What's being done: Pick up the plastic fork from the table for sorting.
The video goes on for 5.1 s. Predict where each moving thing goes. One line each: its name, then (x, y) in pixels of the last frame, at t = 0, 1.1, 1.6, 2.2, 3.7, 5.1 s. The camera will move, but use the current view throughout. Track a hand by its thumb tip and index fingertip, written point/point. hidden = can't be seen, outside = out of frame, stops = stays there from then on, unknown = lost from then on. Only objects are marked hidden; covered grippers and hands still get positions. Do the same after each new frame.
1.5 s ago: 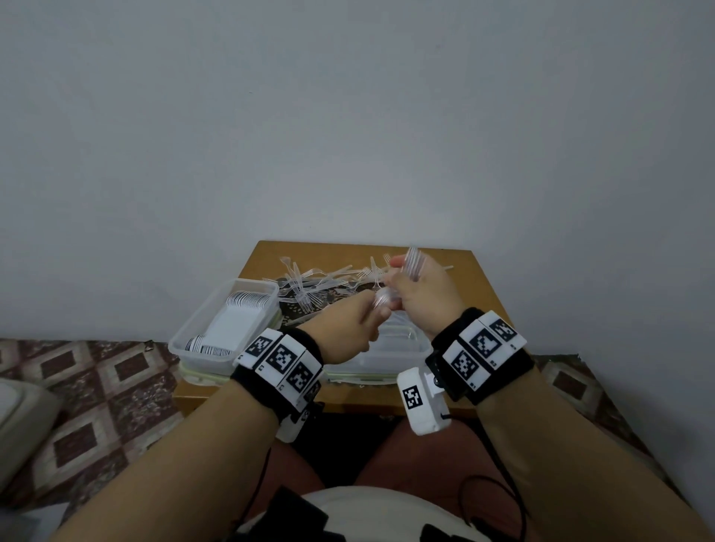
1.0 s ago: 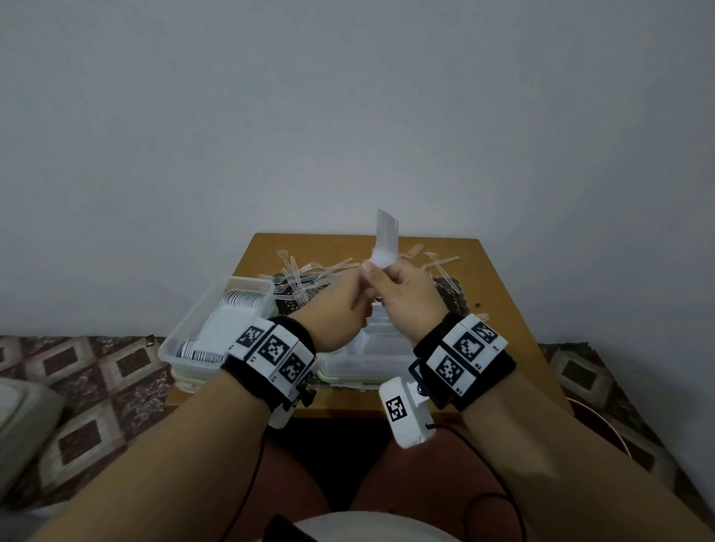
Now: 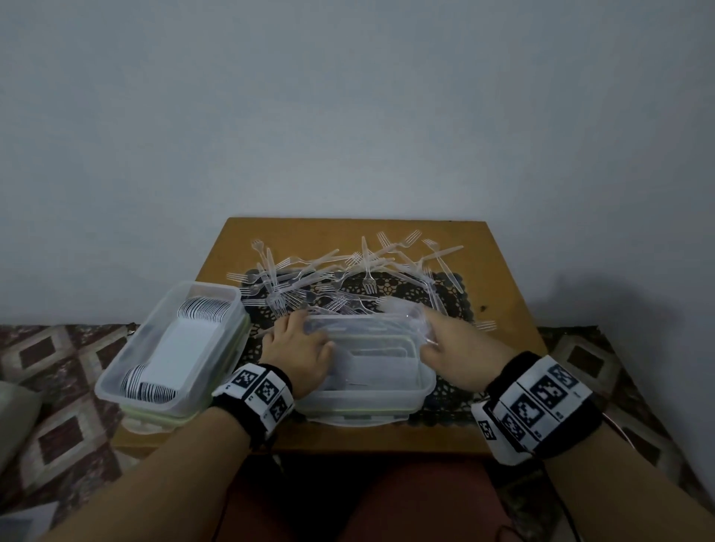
stack of clear plastic forks: (418, 317) (342, 338) (351, 345) (354, 346) (361, 350) (361, 350)
bunch of clear plastic forks: hidden hidden hidden hidden (474, 313) (440, 274)
left hand: (332, 341)/(329, 343) (336, 349)/(337, 348) (326, 342)/(329, 340) (324, 341)/(324, 332) (344, 393)/(316, 306) (305, 254)/(287, 242)
right hand: (416, 343)/(401, 311) (368, 337)/(359, 332) (377, 344)/(370, 342) (383, 343)/(375, 348) (481, 303)/(485, 303) (425, 300)/(443, 297)

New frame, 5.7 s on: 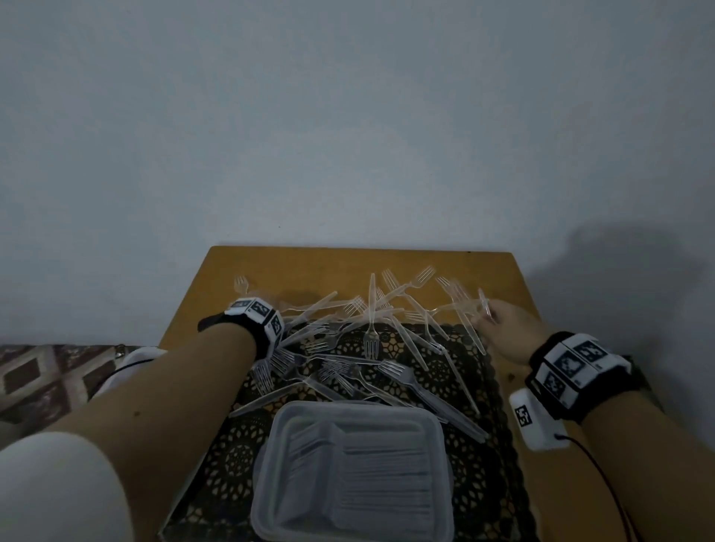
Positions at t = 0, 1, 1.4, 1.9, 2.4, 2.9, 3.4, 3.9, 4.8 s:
stack of clear plastic forks: hidden (331, 279) (325, 302) (327, 304) (348, 328) (335, 284) (231, 381) hidden outside
bunch of clear plastic forks: (480, 313) (475, 327) (452, 373) (472, 366) (513, 377) (508, 377) outside hidden hidden
left hand: (255, 346)/(259, 328) (339, 297)/(314, 299) (327, 320)/(310, 327) (336, 334)/(317, 331) (345, 354)/(334, 350) (341, 282)/(327, 302) (248, 381)/(282, 438) unknown
right hand: (464, 313)/(468, 327) (461, 346)/(484, 367) (436, 403)/(454, 394) (447, 388)/(462, 400) (475, 393)/(494, 407) (487, 380)/(501, 417) outside/(390, 471) unknown

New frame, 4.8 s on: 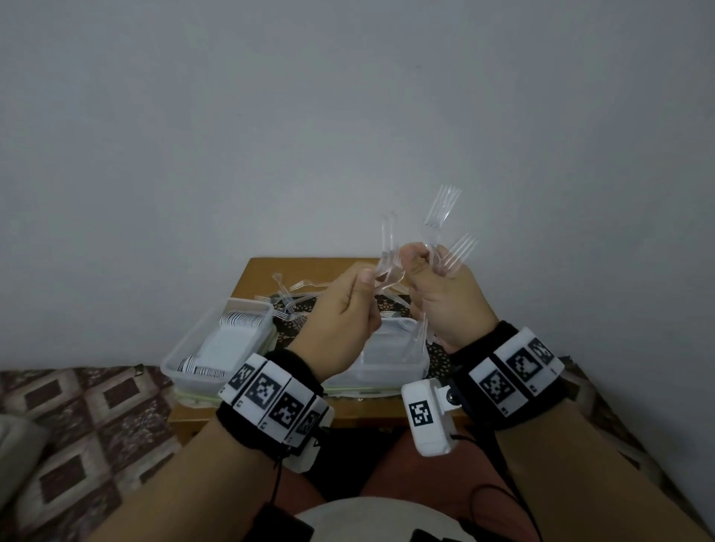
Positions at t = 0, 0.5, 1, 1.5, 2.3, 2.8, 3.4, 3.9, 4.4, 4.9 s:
stack of clear plastic forks: (380, 274) (388, 289) (356, 272) (366, 273) (378, 286) (367, 284) (368, 287) (359, 292) (367, 289) (377, 291)
bunch of clear plastic forks: (433, 263) (429, 273) (423, 277) (410, 285) (411, 294) (413, 291) (405, 296) (394, 307) (419, 305) (410, 311)
left hand: (369, 268)/(389, 286) (375, 280)/(391, 311) (347, 271)/(366, 295) (359, 273)/(379, 295) (375, 283)/(398, 281) (367, 282)/(386, 283) (370, 285)/(390, 287) (366, 285)/(388, 297) (369, 282)/(383, 281) (378, 290)/(396, 284)
right hand: (405, 246)/(399, 257) (406, 248)/(404, 279) (394, 261)/(385, 271) (380, 272)/(375, 280) (386, 277)/(380, 283) (403, 270)/(388, 280) (380, 286)/(377, 278) (371, 296)/(365, 284) (412, 268)/(402, 283) (395, 279)/(383, 284)

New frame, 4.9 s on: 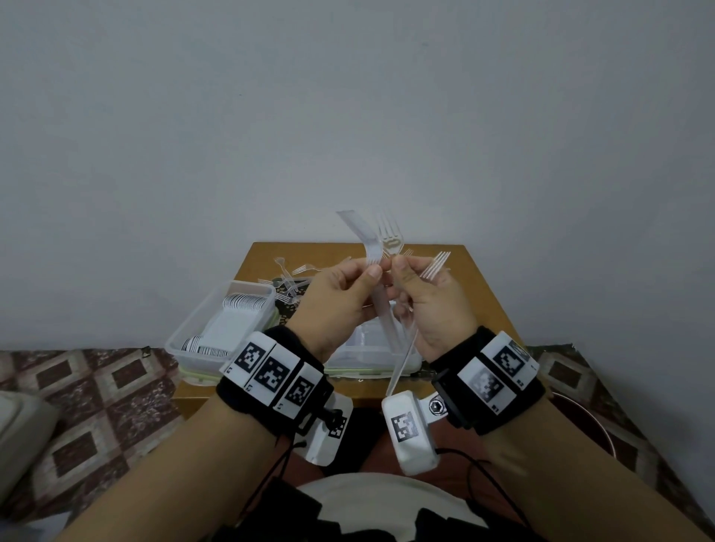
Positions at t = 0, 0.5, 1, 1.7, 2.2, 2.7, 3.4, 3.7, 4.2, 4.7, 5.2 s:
stack of clear plastic forks: (375, 270) (382, 273) (373, 269) (376, 279) (373, 282) (365, 265) (384, 305) (384, 320) (378, 342) stops
bunch of clear plastic forks: (409, 291) (414, 320) (427, 311) (402, 283) hidden hidden hidden hidden hidden hidden hidden
left hand: (377, 270)/(395, 264) (381, 276)/(397, 272) (375, 266)/(387, 264) (377, 279)/(392, 280) (375, 279)/(388, 286) (369, 266)/(374, 275) (373, 312)/(364, 313) (366, 325)/(368, 321) (365, 338)/(370, 333) (376, 337)/(374, 341) (364, 345)/(340, 290)
right hand: (394, 259)/(382, 264) (386, 263)/(370, 284) (408, 242)/(381, 273) (397, 263)/(403, 249) (387, 261)/(385, 258) (387, 252)/(395, 223) (399, 306)/(395, 292) (404, 322)/(393, 305) (385, 343)/(390, 325) (394, 356)/(391, 329) (432, 312)/(427, 310)

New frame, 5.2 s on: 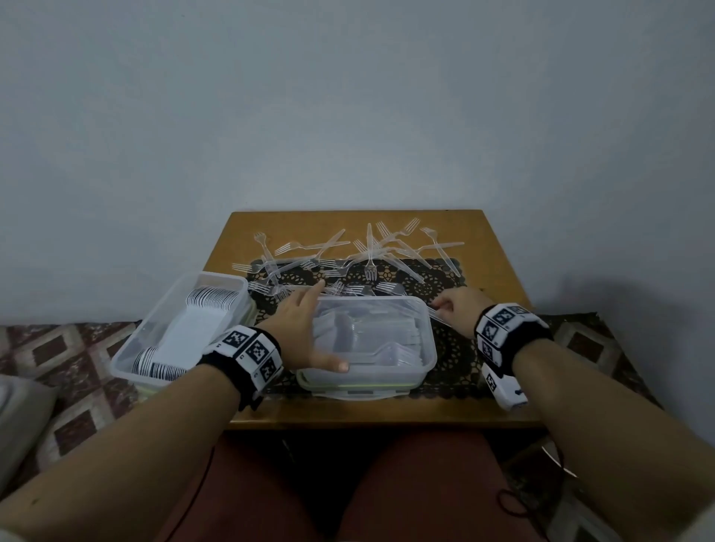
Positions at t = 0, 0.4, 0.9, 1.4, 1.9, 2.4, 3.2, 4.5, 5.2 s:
bunch of clear plastic forks: hidden hidden hidden (370, 228) (366, 233) (384, 227) (364, 222) (324, 164) (291, 264)
bunch of clear plastic forks: (438, 314) (429, 303) (441, 242) (435, 249) (459, 227) (455, 250) (433, 235) (445, 206) (446, 266)
left hand: (349, 368)/(324, 285) (348, 368)/(326, 294) (336, 232)/(318, 213) (366, 241)/(380, 240) (352, 233)/(360, 236) (390, 237)/(382, 239) (359, 233)/(359, 233) (329, 168)/(334, 185) (293, 268)/(328, 289)
right hand: (438, 309)/(432, 304) (419, 309)/(428, 310) (442, 252)/(440, 248) (438, 263)/(442, 262) (454, 239)/(462, 241) (450, 259)/(464, 263) (417, 248)/(427, 253) (410, 196)/(416, 219) (375, 245)/(380, 254)

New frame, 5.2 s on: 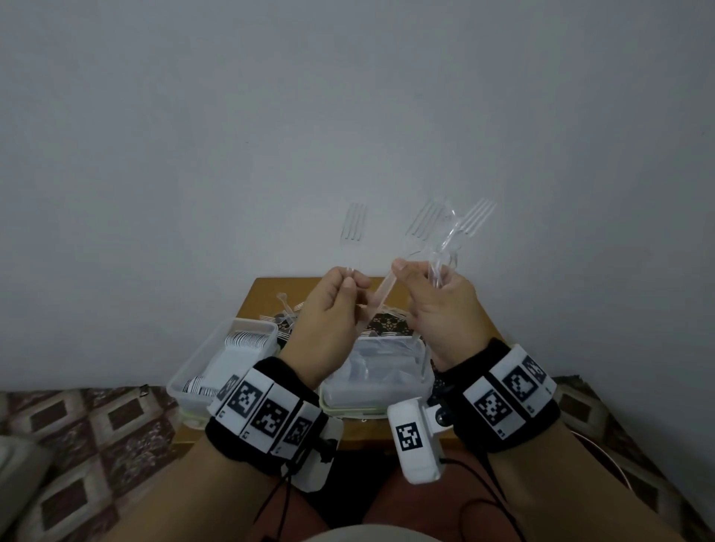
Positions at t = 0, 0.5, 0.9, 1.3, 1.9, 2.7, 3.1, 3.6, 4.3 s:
bunch of clear plastic forks: (350, 274) (366, 282) (374, 286) (375, 287) (361, 283) (351, 285) (344, 288) (355, 285) (351, 296)
bunch of clear plastic forks: (437, 274) (427, 287) (421, 293) (417, 296) (402, 289) (376, 303) (403, 291) (390, 297) (375, 320)
left hand: (349, 278)/(371, 287) (366, 287)/(378, 280) (368, 290)/(378, 277) (365, 292)/(383, 281) (355, 288)/(381, 284) (356, 289)/(380, 288) (342, 288)/(357, 291) (350, 282)/(380, 286) (351, 290)/(376, 302)
right hand: (398, 262)/(399, 270) (385, 290)/(385, 298) (382, 294)/(382, 302) (378, 296)/(380, 305) (383, 289)/(383, 289) (364, 307)/(361, 317) (385, 295)/(394, 301) (382, 298)/(370, 310) (363, 321)/(343, 316)

